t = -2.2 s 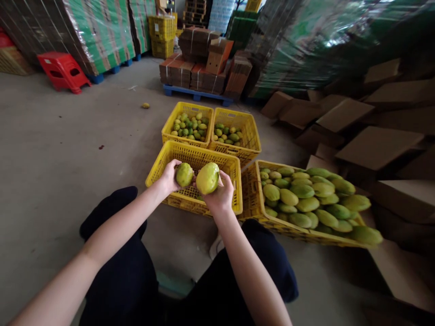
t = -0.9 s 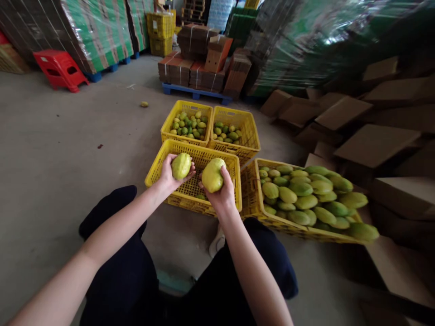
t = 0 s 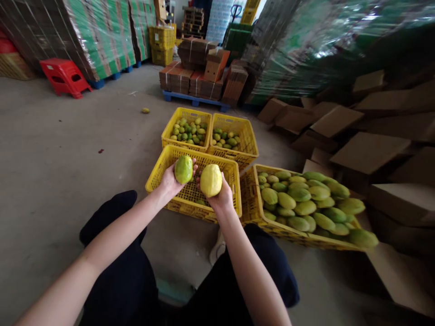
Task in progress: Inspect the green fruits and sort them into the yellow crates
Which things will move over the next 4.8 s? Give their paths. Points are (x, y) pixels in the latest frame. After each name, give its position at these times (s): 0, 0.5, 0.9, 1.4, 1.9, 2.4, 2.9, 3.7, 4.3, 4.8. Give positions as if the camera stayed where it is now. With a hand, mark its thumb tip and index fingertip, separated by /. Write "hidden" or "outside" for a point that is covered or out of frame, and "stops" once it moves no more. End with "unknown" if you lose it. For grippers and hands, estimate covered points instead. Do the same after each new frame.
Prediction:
small yellow-green fruit: (184, 169) (183, 170) (182, 169) (185, 173) (183, 175) (180, 173) (187, 163) (191, 165) (189, 174) (185, 178)
large ridged yellow fruit: (211, 180) (217, 182) (218, 185) (220, 179) (219, 182) (217, 180) (223, 176) (220, 175) (209, 182) (223, 181)
left hand: (179, 161)/(188, 155) (180, 156)/(189, 157) (180, 155)/(184, 156) (182, 159)/(191, 160) (180, 165)/(192, 167) (176, 164)/(188, 164) (198, 172)/(187, 155) (200, 171)/(187, 158) (188, 162)/(197, 165) (186, 167)/(194, 169)
right hand: (219, 169)/(211, 169) (224, 171)/(216, 168) (225, 171)/(217, 171) (225, 174)/(223, 169) (226, 169)/(217, 172) (224, 169)/(213, 170) (212, 177)/(229, 169) (209, 177)/(227, 168) (214, 169)/(205, 173) (232, 173)/(220, 170)

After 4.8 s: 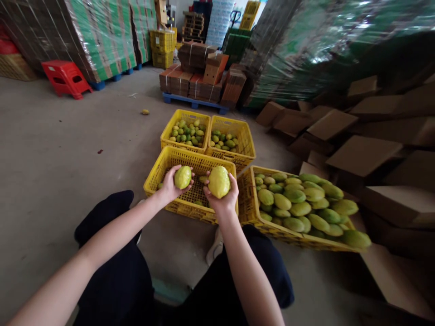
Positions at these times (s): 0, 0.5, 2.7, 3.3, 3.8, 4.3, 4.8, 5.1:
small yellow-green fruit: (182, 177) (179, 228) hidden hidden hidden hidden hidden hidden
large ridged yellow fruit: (219, 181) (238, 184) hidden hidden hidden hidden hidden hidden
oval yellow fruit with green patch: hidden hidden (212, 191) (202, 184) (181, 170) (184, 169) (184, 160) (182, 163)
bumpy dark green fruit: hidden hidden (198, 205) (198, 205) (198, 205) (197, 205) (213, 158) (207, 175)
left hand: (184, 167)/(192, 170) (191, 204)/(190, 206) (166, 181)/(161, 182) (178, 180)/(175, 169) (182, 178)/(179, 167) (186, 177)/(182, 167) (192, 167)/(186, 162) (187, 158)/(184, 161)
right hand: (228, 173)/(217, 170) (248, 177)/(236, 173) (210, 189)/(212, 187) (200, 186)/(199, 182) (187, 184)/(186, 184) (188, 192)/(188, 191) (206, 159)/(211, 152) (202, 175)/(209, 169)

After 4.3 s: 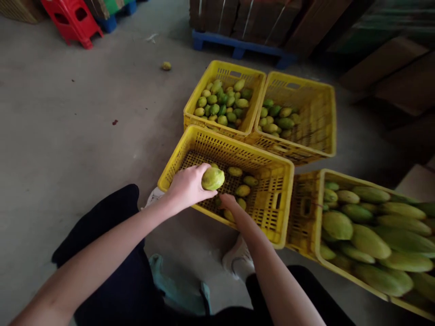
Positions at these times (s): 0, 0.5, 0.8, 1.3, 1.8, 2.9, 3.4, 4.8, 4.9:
oval yellow fruit with green patch: (213, 178) (216, 175) (213, 180) (211, 179) (224, 175) (225, 197) (227, 203) (224, 193) (224, 195)
bumpy dark green fruit: (220, 202) (270, 168) (255, 202) (236, 189) (244, 187) (266, 203) (270, 202) (257, 193) (260, 194)
left hand: (214, 192)/(209, 170) (232, 194)/(218, 173) (223, 175)/(216, 170) (218, 166)/(215, 169) (224, 196)/(215, 159) (219, 203)/(232, 180) (230, 226)/(226, 186) (236, 212)/(227, 177) (237, 219)/(230, 177)
right hand: (211, 188)/(211, 186) (263, 180)/(273, 162) (253, 224)/(265, 203) (233, 207)/(241, 188) (241, 205)/(251, 187) (256, 231)/(290, 210) (265, 233)/(294, 203) (282, 207)/(264, 197) (283, 211)/(274, 195)

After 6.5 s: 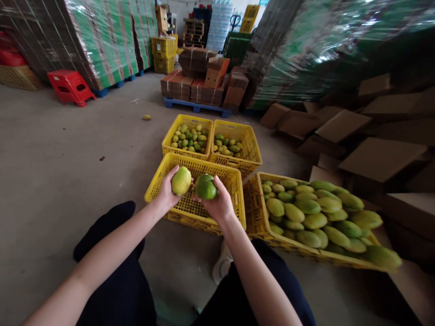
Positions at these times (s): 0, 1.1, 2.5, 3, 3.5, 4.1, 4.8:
oval yellow fruit with green patch: (181, 180) (181, 181) (198, 191) (201, 195) (199, 199) stops
bumpy dark green fruit: (206, 187) (210, 193) (178, 187) (183, 189) (183, 193) stops
left hand: (179, 166)/(184, 171) (176, 167)/(187, 164) (176, 171)/(184, 173) (181, 173)/(191, 184) (183, 176)/(192, 191) (181, 173)/(189, 187) (180, 178)/(183, 182)
right hand: (212, 174)/(203, 178) (213, 181)/(206, 181) (188, 206)/(199, 180) (215, 183)/(199, 189) (211, 188)/(196, 191) (209, 188)/(195, 192) (207, 186)/(195, 193)

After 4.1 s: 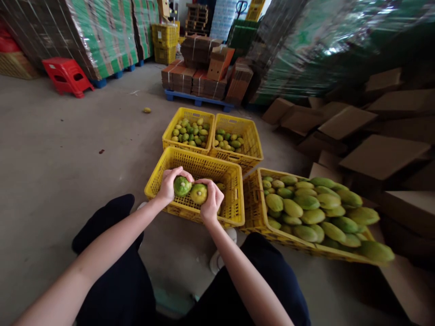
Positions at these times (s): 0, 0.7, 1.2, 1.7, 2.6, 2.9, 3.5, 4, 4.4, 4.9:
oval yellow fruit with green patch: (198, 194) (198, 193) (204, 180) (207, 185) (207, 178) (208, 178) (212, 178) (212, 177) (220, 166) (210, 176)
bumpy dark green fruit: (182, 186) (181, 186) (177, 170) (184, 179) (186, 174) (187, 176) (193, 177) (193, 176) (191, 167) (192, 174)
left hand: (182, 167)/(190, 181) (181, 172)/(185, 176) (174, 160)/(183, 159) (182, 170)/(191, 171) (182, 164)/(192, 173) (181, 165)/(197, 176) (192, 164)/(204, 182) (196, 169)/(201, 177) (199, 181)/(189, 158) (183, 180)/(199, 165)
right hand: (211, 182)/(196, 186) (209, 180)/(196, 187) (206, 168)/(204, 171) (209, 174)/(201, 177) (209, 170)/(206, 172) (209, 169)/(204, 177) (215, 164)/(207, 176) (213, 165)/(208, 177) (208, 172)/(222, 164) (208, 183)/(210, 165)

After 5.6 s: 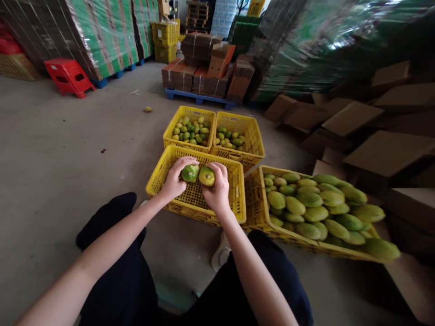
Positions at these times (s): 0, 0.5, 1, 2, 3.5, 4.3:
left hand: (181, 181)/(200, 165) (181, 182)/(197, 165) (182, 183)/(196, 164) (182, 183)/(195, 164) (189, 169)/(188, 168) (187, 159)/(188, 183)
right hand: (206, 185)/(204, 165) (204, 185)/(202, 166) (201, 183)/(202, 167) (198, 181)/(202, 167) (204, 177)/(213, 168) (210, 172)/(208, 172)

